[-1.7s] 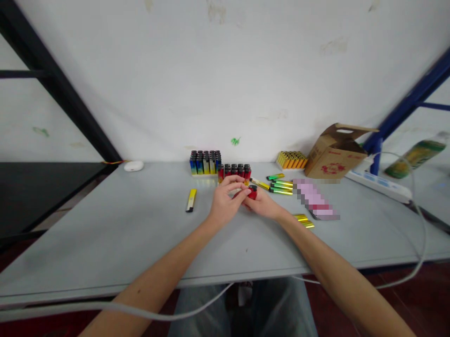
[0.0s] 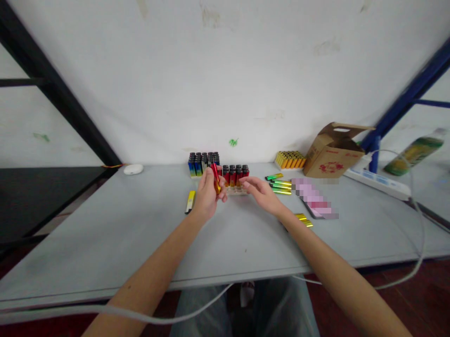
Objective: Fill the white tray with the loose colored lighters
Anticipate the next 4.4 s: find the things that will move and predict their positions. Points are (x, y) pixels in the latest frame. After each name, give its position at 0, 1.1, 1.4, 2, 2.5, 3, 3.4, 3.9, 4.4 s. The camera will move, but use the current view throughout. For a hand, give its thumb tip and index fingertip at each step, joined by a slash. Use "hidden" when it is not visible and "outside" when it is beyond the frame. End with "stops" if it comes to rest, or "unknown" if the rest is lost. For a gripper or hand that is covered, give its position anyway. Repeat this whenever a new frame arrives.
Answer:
red and gold lighter: (216, 179) (219, 185) (222, 187) (222, 188) (222, 187) (224, 190) (220, 185) (213, 176) (214, 177)
left hand: (212, 165)/(221, 169) (218, 175)/(221, 192) (221, 179)/(225, 194) (220, 179)/(224, 193) (219, 173)/(225, 193) (222, 172)/(232, 189) (226, 181)/(231, 184) (224, 173)/(225, 174) (220, 175)/(215, 174)
right hand: (243, 183)/(239, 182) (241, 187)/(236, 193) (241, 186)/(236, 192) (241, 187)/(236, 194) (240, 188)/(235, 195) (240, 187)/(236, 194) (260, 169)/(241, 179) (266, 166)/(246, 176) (263, 168)/(245, 178)

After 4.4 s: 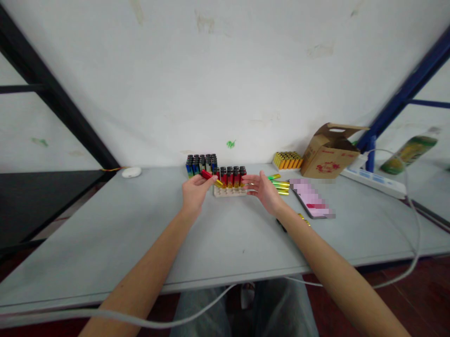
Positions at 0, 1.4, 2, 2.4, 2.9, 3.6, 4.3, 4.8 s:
silver and gold lighter: (255, 185) (255, 185) (255, 185) (255, 185) (255, 185) (255, 186) (281, 167) (271, 171)
left hand: (217, 177)/(213, 175) (218, 181)/(218, 177) (214, 182)/(212, 173) (210, 182)/(214, 172) (221, 190)/(215, 181) (223, 194)/(222, 183) stops
right hand: (260, 169)/(242, 179) (251, 175)/(242, 181) (250, 177)/(242, 182) (256, 174)/(250, 177) (247, 190)/(246, 182) (258, 188)/(258, 188) (283, 165)/(278, 164) (273, 170)/(266, 167)

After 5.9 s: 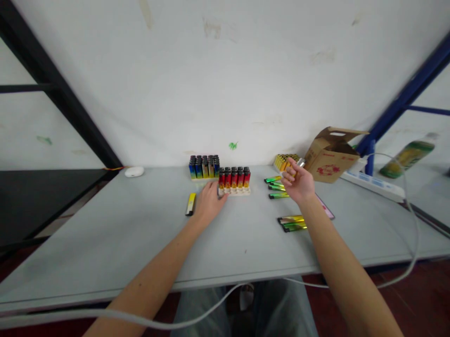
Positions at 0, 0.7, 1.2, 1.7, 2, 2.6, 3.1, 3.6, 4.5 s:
silver and gold lighter: (296, 167) (277, 174) (272, 178) (269, 179) (273, 180) (260, 192) (251, 197) stops
left hand: (225, 193)/(221, 182) (225, 193)/(221, 185) (224, 192)/(221, 185) (224, 193)/(221, 186) (225, 193)/(221, 187) (224, 182)/(224, 177) (244, 192)/(246, 190) (245, 193)/(247, 192) (247, 194)/(247, 195)
right hand: (291, 164)/(291, 161) (279, 167)/(274, 176) (272, 167)/(270, 183) (270, 169)/(269, 187) (273, 169)/(276, 190) (264, 178)/(244, 184) (253, 186)/(238, 184) stops

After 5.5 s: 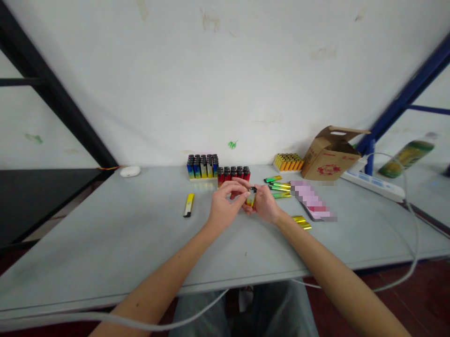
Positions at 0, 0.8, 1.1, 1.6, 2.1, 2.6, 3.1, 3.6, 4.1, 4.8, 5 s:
silver and gold lighter: (251, 197) (252, 199) (251, 200) (250, 200) (259, 189) (264, 185) (260, 185) (260, 186) (255, 187) (254, 179) (251, 180)
left hand: (247, 193)/(247, 194) (249, 195)/(249, 197) (248, 196)/(250, 201) (246, 196)/(248, 202) (226, 184)/(229, 180) (223, 186)/(227, 186) (225, 187)/(228, 186) (225, 188)/(229, 187) (224, 185)/(227, 187) stops
right hand: (253, 185)/(233, 181) (251, 177)/(233, 183) (249, 179)/(232, 184) (249, 179)/(234, 188) (261, 172)/(244, 183) (263, 175)/(263, 191) (259, 179)/(258, 190) (260, 179)/(258, 189) (257, 180)/(249, 186) (253, 179)/(252, 181) (253, 181)/(252, 184)

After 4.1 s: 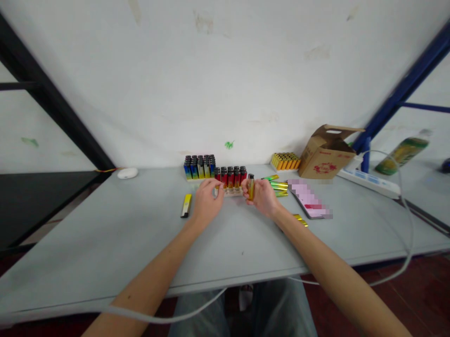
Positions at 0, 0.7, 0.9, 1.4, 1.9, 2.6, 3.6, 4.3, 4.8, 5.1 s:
silver and gold lighter: (186, 206) (186, 206) (186, 206) (186, 206) (186, 206) (199, 203) (238, 189) (242, 187) (256, 179) (255, 183)
left hand: (221, 186)/(224, 187) (220, 186)/(223, 187) (220, 186)/(223, 184) (220, 187)/(222, 183) (213, 186)/(214, 183) (205, 195)/(204, 188) (238, 190)/(241, 196) (243, 196)/(246, 204) (236, 189)/(240, 200) (233, 187)/(238, 199)
right hand: (253, 179)/(245, 185) (249, 179)/(249, 180) (249, 180)/(248, 184) (248, 185)/(249, 175) (247, 186)/(247, 184) (254, 182)/(251, 183) (240, 188)/(236, 187) (242, 183)/(243, 184) (252, 175)/(251, 179) (250, 180)/(248, 178)

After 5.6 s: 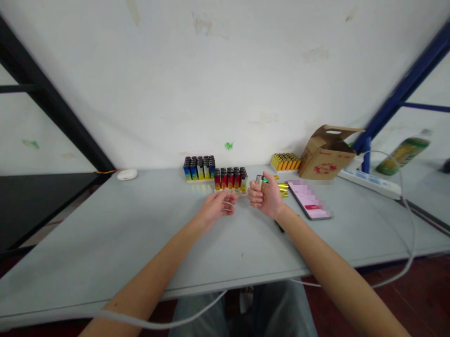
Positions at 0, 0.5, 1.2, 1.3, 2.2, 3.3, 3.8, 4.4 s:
right hand: (262, 170)/(261, 189) (260, 174)/(260, 190) (255, 180)/(256, 190) (255, 180)/(255, 190) (256, 178)/(257, 190) (261, 173)/(263, 192) (254, 179)/(256, 189) (251, 182)/(248, 185)

